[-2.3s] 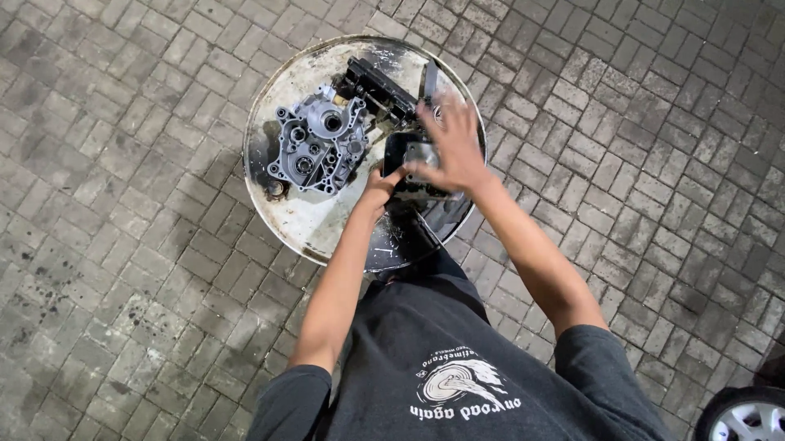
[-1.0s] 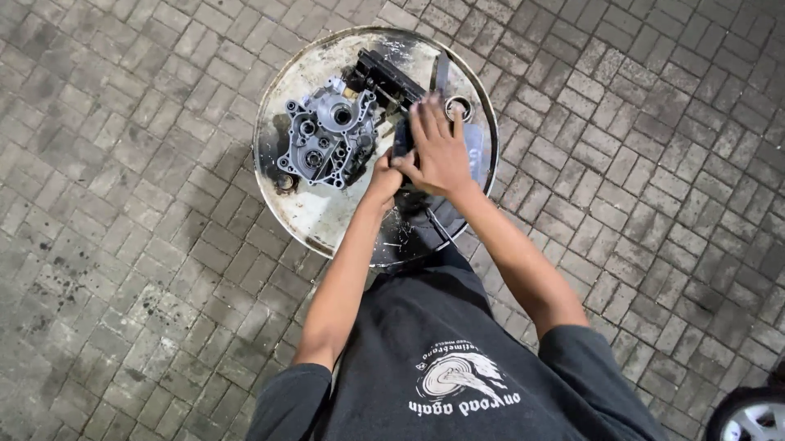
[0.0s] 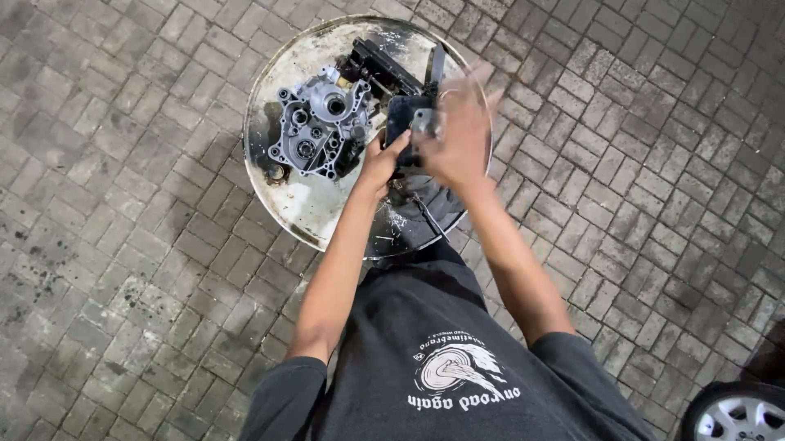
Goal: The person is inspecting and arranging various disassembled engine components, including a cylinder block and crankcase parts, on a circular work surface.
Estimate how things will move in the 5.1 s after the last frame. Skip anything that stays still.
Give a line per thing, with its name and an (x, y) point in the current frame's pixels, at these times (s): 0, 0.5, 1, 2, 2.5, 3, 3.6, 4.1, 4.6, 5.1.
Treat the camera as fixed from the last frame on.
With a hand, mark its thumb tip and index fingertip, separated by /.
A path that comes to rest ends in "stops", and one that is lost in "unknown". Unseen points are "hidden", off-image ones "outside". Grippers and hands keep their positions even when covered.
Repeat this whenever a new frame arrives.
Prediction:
finned cylinder head: (416, 135) (435, 144) (430, 169) (386, 174) (348, 193) (338, 188) (382, 196) (397, 182) (405, 179) (404, 182)
thin metal hand tool: (427, 214) (427, 214) (427, 214) (427, 214) hidden hidden hidden hidden hidden (479, 171)
dark gray sandpaper piece: hidden hidden hidden hidden (413, 188) (395, 173) (440, 149) (450, 155) (448, 159) (453, 169)
left hand: (409, 132)/(404, 128) (427, 165)/(417, 132) (392, 204)/(368, 134) (366, 150)/(352, 142) (321, 171)/(315, 167) (310, 167)/(303, 164) (364, 177)/(354, 176) (383, 154)/(380, 157) (398, 152)/(390, 148) (452, 159)/(450, 154)
right hand: (425, 120)/(429, 98) (490, 122)/(438, 141) (484, 158)/(453, 105) (413, 166)/(417, 164) (411, 209)/(431, 190) (394, 179)/(393, 175) (448, 159)/(452, 164) (455, 163)/(458, 162) (468, 166)/(465, 161) (470, 178)/(473, 171)

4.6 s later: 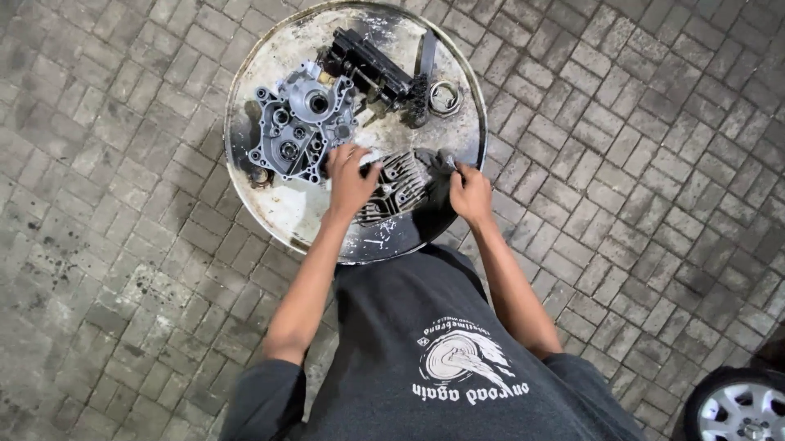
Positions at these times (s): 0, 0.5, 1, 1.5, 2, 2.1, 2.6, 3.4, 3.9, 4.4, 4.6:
thin metal hand tool: hidden (462, 186) (471, 212) (442, 178) (440, 142) (435, 145) (425, 159) (433, 160) (434, 146) (433, 147) (431, 140)
left hand: (380, 160)/(372, 155) (442, 162)/(439, 156) (418, 142)/(425, 124) (386, 165)/(382, 156) (382, 164)/(381, 156) (382, 163)/(381, 156) (375, 164)/(379, 159) stops
right hand: (457, 171)/(455, 165) (457, 186)/(460, 178) (466, 196)/(459, 185) (436, 175)/(428, 167) (425, 144)/(422, 146) (420, 147)/(417, 151) (404, 160)/(407, 162) (417, 157)/(414, 158) (415, 150)/(419, 160) (413, 152)/(422, 164) (414, 146)/(429, 150)

